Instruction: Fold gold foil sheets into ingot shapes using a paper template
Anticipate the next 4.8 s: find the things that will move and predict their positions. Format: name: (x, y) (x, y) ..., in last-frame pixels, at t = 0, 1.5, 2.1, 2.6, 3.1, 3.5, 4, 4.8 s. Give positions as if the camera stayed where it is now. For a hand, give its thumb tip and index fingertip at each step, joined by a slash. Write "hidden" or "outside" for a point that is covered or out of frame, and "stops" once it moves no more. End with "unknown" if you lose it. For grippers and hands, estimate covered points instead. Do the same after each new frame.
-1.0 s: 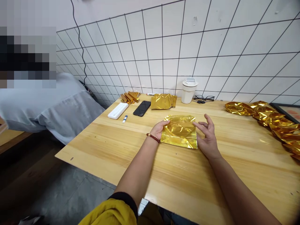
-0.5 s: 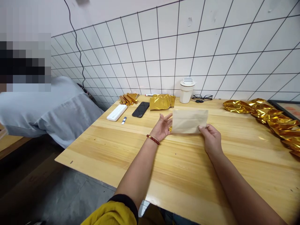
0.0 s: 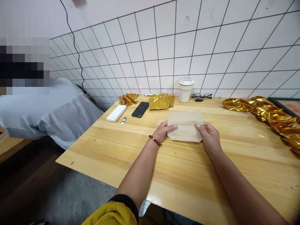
right hand: (197, 125)/(197, 125) (193, 128)/(191, 128) (193, 127)/(193, 126) (194, 126)/(200, 117) (191, 131)/(196, 117) (191, 131)/(191, 128) (194, 129)/(195, 125) (196, 131)/(194, 128)

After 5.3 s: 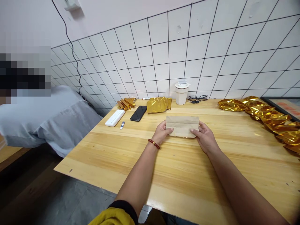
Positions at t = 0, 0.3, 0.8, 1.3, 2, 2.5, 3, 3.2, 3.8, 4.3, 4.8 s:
gold foil sheet with beige paper backing: (182, 126) (182, 126) (181, 123) (176, 124) (173, 126) (176, 126) (178, 128) (179, 128) (178, 130) (177, 129) (174, 127)
left hand: (176, 129)/(174, 120) (176, 129)/(174, 122) (179, 129)/(176, 122) (173, 123)/(173, 122) (174, 124)/(176, 124) (175, 124)/(176, 124) (180, 128)/(180, 126) (181, 128)/(180, 126) (182, 129)/(182, 129) (177, 124)/(182, 126) (175, 123)/(178, 123)
right hand: (191, 128)/(194, 120) (190, 129)/(192, 121) (186, 132)/(187, 125) (183, 133)/(186, 122) (180, 139)/(177, 130) (182, 134)/(186, 124) (183, 133)/(183, 130) (184, 131)/(184, 128) (185, 133)/(186, 133) (179, 138)/(179, 131) (181, 134)/(182, 135)

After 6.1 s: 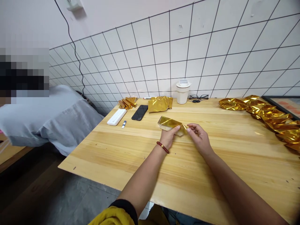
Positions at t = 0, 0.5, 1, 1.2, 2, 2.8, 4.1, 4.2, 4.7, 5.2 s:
gold foil sheet with beige paper backing: (172, 125) (173, 127) (171, 125) (172, 125) (192, 125) (182, 124) (176, 133) (176, 133) (177, 131) (178, 130)
left hand: (181, 126)/(177, 123) (184, 128)/(180, 125) (183, 128)/(179, 125) (183, 129)/(180, 126) (183, 128)/(179, 121) (174, 121)/(175, 122) (173, 129)/(172, 132) (175, 130)/(174, 129) (175, 125)/(170, 123) (174, 134)/(170, 133)
right hand: (187, 129)/(186, 126) (183, 131)/(185, 131) (183, 134)/(183, 132) (185, 132)/(183, 131) (183, 131)/(183, 129) (188, 127)/(189, 132) (182, 143)/(179, 143) (183, 145)/(180, 145) (185, 141)/(183, 139) (192, 133)/(187, 131)

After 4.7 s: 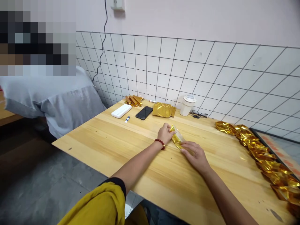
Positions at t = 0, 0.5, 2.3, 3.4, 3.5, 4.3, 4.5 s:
left hand: (175, 132)/(171, 129) (174, 139)/(170, 138) (171, 140)/(173, 137) (175, 144)/(178, 138) (175, 144)/(177, 140) (175, 146)/(177, 135) (174, 146)/(175, 139)
right hand: (183, 148)/(181, 146) (189, 143)/(185, 140) (183, 148)/(180, 142) (186, 141)/(182, 140) (185, 142)/(181, 142) (185, 144)/(180, 145) (184, 145)/(181, 144)

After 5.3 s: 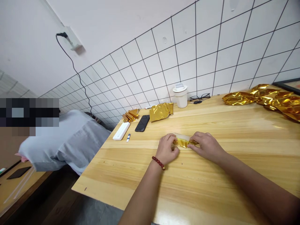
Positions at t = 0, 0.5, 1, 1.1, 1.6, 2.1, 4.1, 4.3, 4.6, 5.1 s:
left hand: (176, 148)/(179, 141) (168, 145)/(175, 130) (176, 148)/(181, 144) (177, 152)/(181, 145) (175, 183)/(170, 164) (170, 181)/(168, 177) unknown
right hand: (189, 145)/(190, 143) (195, 142)/(191, 141) (203, 138)/(196, 128) (204, 138)/(199, 127) (224, 177)/(227, 161) (225, 176)/(228, 164) (225, 185)/(223, 168) (225, 186)/(223, 169) (226, 187)/(224, 170) (227, 187)/(223, 166)

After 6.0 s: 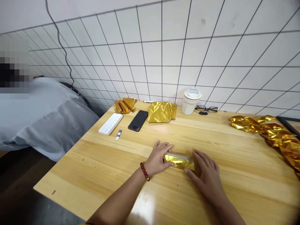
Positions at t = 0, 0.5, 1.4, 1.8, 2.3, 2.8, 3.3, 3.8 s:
gold foil sheet with beige paper backing: (179, 161) (177, 162) (177, 168) (175, 159) (176, 161) (175, 166) (178, 165) (175, 164)
left hand: (175, 165)/(175, 146) (171, 160)/(174, 146) (166, 174)/(167, 159) unknown
right hand: (187, 168)/(192, 152) (190, 169)/(190, 156) (195, 160)/(193, 154) (195, 162)/(193, 157) (197, 165)/(194, 160) (187, 161)/(189, 152) (188, 164)/(189, 161) (188, 166)/(192, 167)

